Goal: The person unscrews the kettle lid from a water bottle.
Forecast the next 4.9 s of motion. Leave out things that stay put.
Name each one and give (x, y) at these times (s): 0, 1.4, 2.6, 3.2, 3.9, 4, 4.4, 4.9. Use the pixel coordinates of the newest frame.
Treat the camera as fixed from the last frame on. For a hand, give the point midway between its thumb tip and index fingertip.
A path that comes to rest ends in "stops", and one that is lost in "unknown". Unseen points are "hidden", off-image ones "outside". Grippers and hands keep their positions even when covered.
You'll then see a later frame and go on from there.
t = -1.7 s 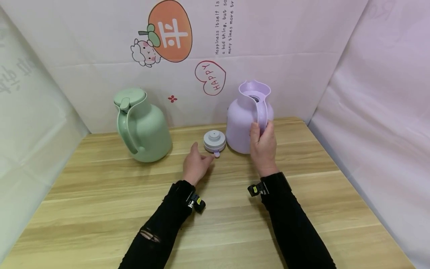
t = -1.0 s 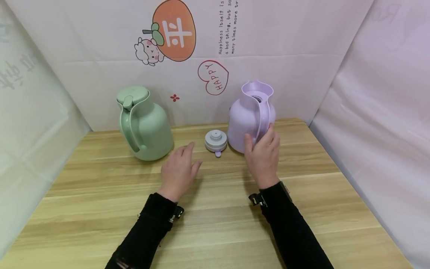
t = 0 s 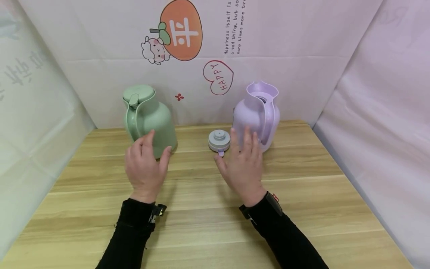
green kettle: (150, 126) (151, 126) (151, 127) (156, 134) (162, 141) (163, 142) (166, 144) (168, 146)
green kettle lid: (138, 94) (139, 94) (138, 95) (144, 101) (151, 107) (152, 108) (156, 110) (159, 112)
left hand: (165, 139) (148, 130) (147, 125) (151, 133) (157, 143) (157, 144) (161, 148) (164, 150)
right hand: (229, 143) (214, 160) unknown

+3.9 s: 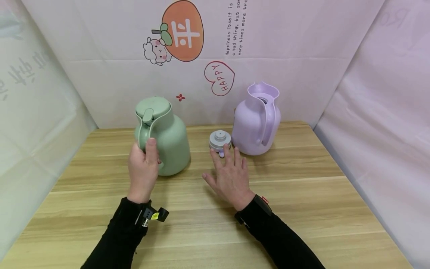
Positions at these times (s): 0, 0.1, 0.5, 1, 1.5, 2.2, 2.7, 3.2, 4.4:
green kettle: (163, 141) (164, 142) (167, 144) (169, 146) (170, 148) (173, 149) (177, 150) (180, 153) (186, 158)
green kettle lid: (153, 108) (153, 108) (157, 111) (160, 112) (163, 113) (167, 115) (171, 116) (175, 119) (182, 123)
left hand: (158, 143) (159, 144) (162, 148) (165, 150) (167, 152) (172, 154) (177, 157) (181, 161) (190, 168)

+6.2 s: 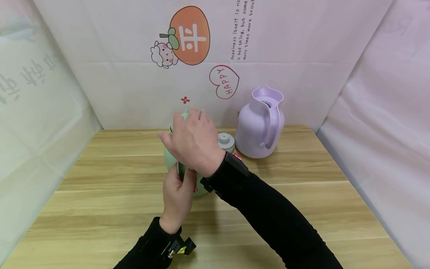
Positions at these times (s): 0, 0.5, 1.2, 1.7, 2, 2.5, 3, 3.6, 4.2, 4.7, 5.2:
right hand: (177, 133) (180, 129) (178, 125) (177, 126) (177, 126) (173, 123) (176, 128) (174, 124) (173, 126) (173, 127) (172, 123)

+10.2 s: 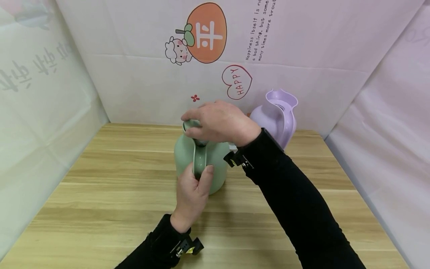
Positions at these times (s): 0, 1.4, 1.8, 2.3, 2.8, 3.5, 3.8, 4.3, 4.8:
right hand: (189, 126) (197, 129) (198, 129) (192, 125) (192, 124) (194, 127) (191, 126) (198, 128) (197, 128)

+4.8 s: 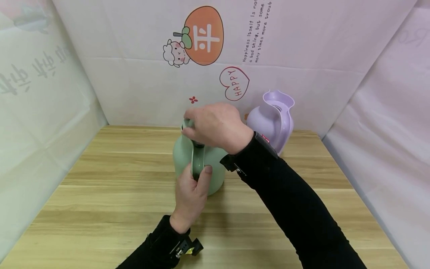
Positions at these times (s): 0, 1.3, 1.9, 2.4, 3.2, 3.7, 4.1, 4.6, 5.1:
right hand: (195, 128) (194, 130) (185, 118) (195, 128) (189, 126) (192, 129) (193, 131) (194, 132) (185, 117)

